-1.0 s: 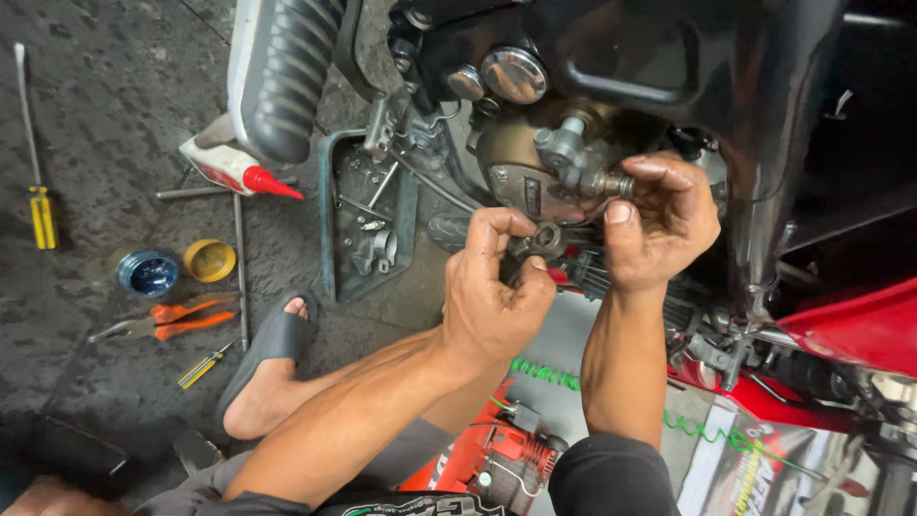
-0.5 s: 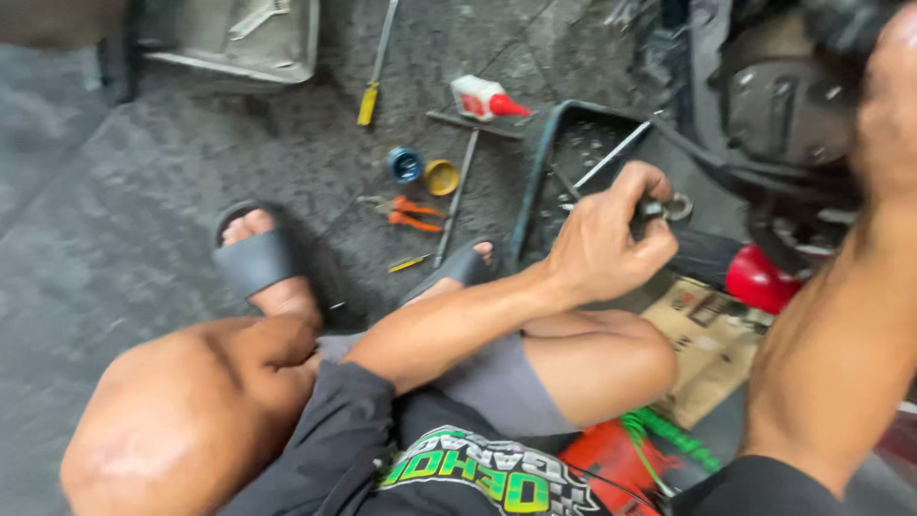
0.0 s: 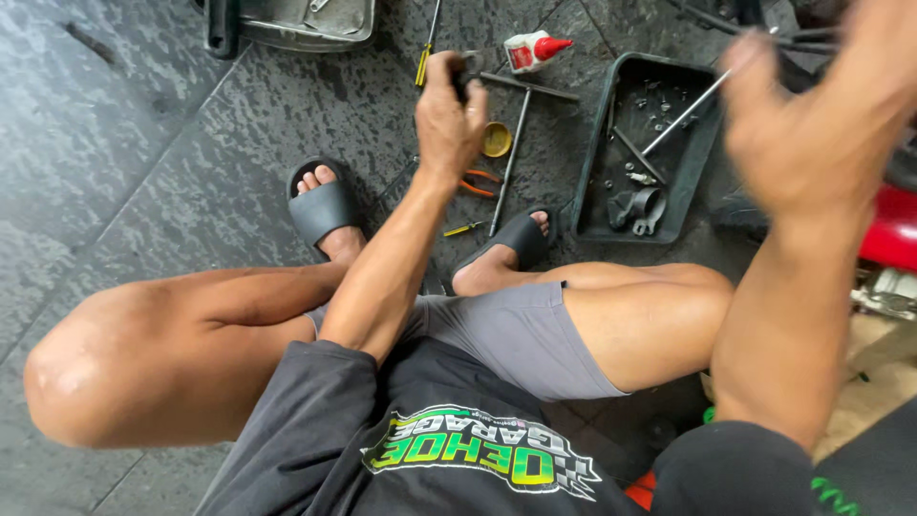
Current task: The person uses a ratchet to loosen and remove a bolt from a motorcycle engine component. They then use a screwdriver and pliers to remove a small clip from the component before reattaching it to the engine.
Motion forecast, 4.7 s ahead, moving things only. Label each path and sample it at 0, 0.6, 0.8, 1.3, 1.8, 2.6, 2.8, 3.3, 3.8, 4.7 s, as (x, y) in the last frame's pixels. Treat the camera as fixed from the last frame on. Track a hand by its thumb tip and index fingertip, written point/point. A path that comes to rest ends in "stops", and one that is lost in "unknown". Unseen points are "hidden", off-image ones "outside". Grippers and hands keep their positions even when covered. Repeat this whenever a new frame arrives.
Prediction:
black ratchet wrench: (461, 79) (403, 116) (397, 118) (413, 164) stops
left hand: (475, 77)/(458, 57) (412, 102)/(392, 95) (407, 101)/(385, 91) (402, 107)/(381, 101) (403, 108)/(378, 97) (362, 108)/(346, 98) (359, 116)/(357, 101) (369, 118)/(363, 103) (368, 114)/(366, 102) (359, 123)/(355, 108)

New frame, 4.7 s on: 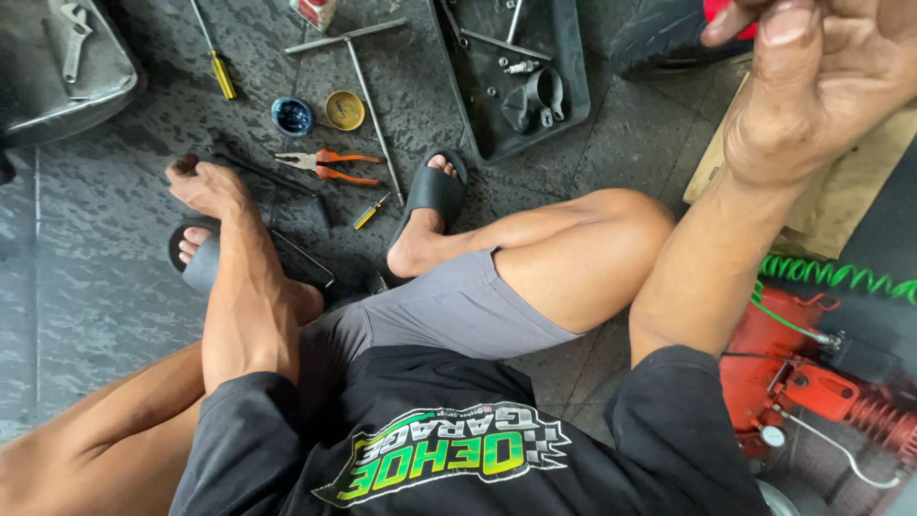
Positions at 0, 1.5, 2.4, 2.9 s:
left hand: (185, 157)/(172, 143) (177, 137)/(163, 137) (172, 127)/(143, 129) (211, 9)/outside
right hand: (787, 12)/outside outside outside (615, 99)/(606, 48)

